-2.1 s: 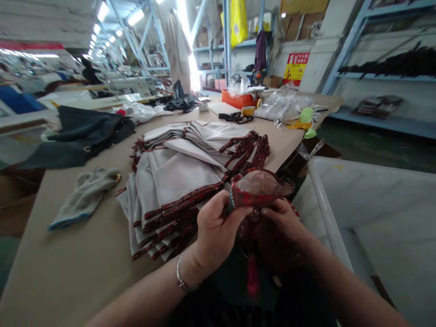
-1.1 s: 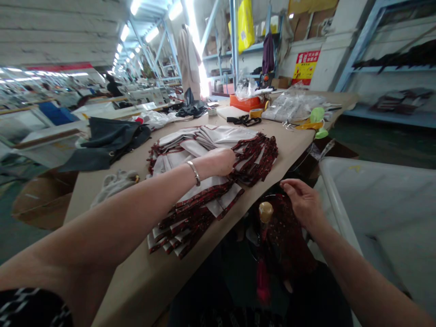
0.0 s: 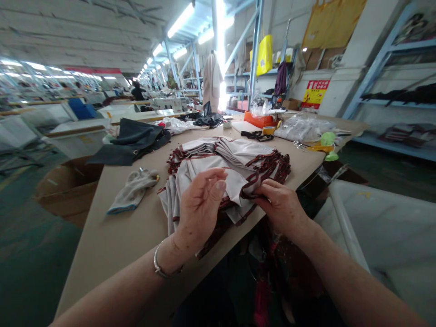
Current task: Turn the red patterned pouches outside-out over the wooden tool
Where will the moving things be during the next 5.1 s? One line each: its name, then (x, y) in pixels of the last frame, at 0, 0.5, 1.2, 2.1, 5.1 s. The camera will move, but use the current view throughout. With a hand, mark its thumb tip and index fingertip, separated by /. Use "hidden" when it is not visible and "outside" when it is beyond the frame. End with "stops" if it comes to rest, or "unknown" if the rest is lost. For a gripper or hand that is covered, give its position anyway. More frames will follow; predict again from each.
red patterned pouch with white lining: (233, 184) (261, 205) (267, 232) (272, 253) (321, 199)
left hand: (225, 184)/(227, 176) (269, 227)/(267, 213) (267, 233)/(274, 240) (257, 267)/(262, 263) (209, 195)/(213, 193)
right hand: (251, 196)/(252, 200) (248, 234)/(250, 226) (281, 282)/(278, 293) (301, 281)/(292, 284) (320, 195)/(315, 196)

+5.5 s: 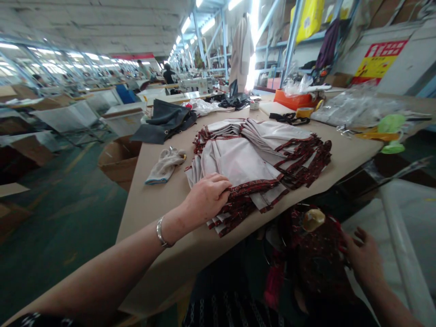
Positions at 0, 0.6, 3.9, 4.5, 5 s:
red patterned pouch with white lining: (242, 166) (234, 163) (292, 225) (302, 237) (316, 256)
left hand: (229, 190)/(233, 192) (223, 178)/(226, 180) (273, 225)/(274, 223) (233, 191)/(238, 190) (232, 191)/(236, 194)
right hand: (341, 224)/(351, 220) (247, 168)/(245, 172) (308, 233)/(304, 228) unknown

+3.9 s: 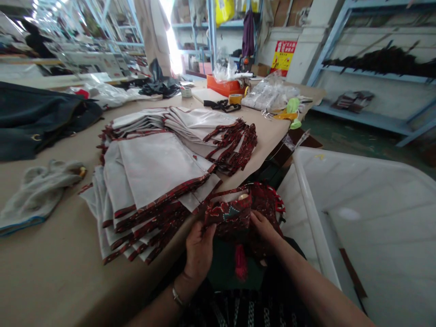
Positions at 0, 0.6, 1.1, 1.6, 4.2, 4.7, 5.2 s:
red patterned pouch with white lining: (230, 216) (231, 231) (231, 256) stops
red patterned pouch with white lining: (160, 167) (160, 167) (159, 171) (157, 166) (247, 223) (245, 187) (240, 203)
left hand: (214, 223)/(215, 220) (128, 216)/(135, 212) (145, 209)/(154, 210) (121, 208)/(133, 207) (235, 208)/(231, 196) (225, 169)/(225, 168) (237, 217)/(231, 199)

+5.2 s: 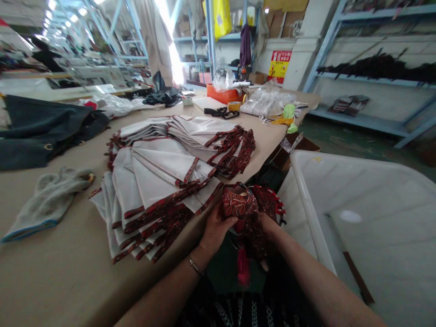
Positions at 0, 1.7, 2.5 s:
red patterned pouch with white lining: (240, 203) (241, 256) (241, 256)
red patterned pouch with white lining: (163, 171) (173, 173) (171, 164)
left hand: (237, 216)/(232, 200) (186, 152)/(188, 156) (128, 191)/(136, 189)
right hand: (247, 217)/(246, 220) (227, 166)/(224, 165) (208, 168)/(201, 156)

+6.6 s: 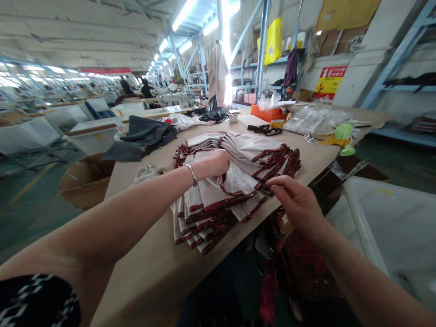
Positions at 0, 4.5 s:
right hand: (273, 186)/(267, 184) (312, 218)/(314, 216)

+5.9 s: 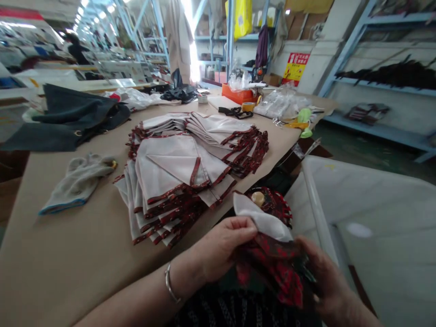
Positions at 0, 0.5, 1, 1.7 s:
red patterned pouch with white lining: (271, 250) (256, 223) (251, 204) (247, 222)
left hand: (261, 231)/(255, 238) (250, 203)/(248, 212) (246, 216)/(247, 206) (237, 225)/(232, 213)

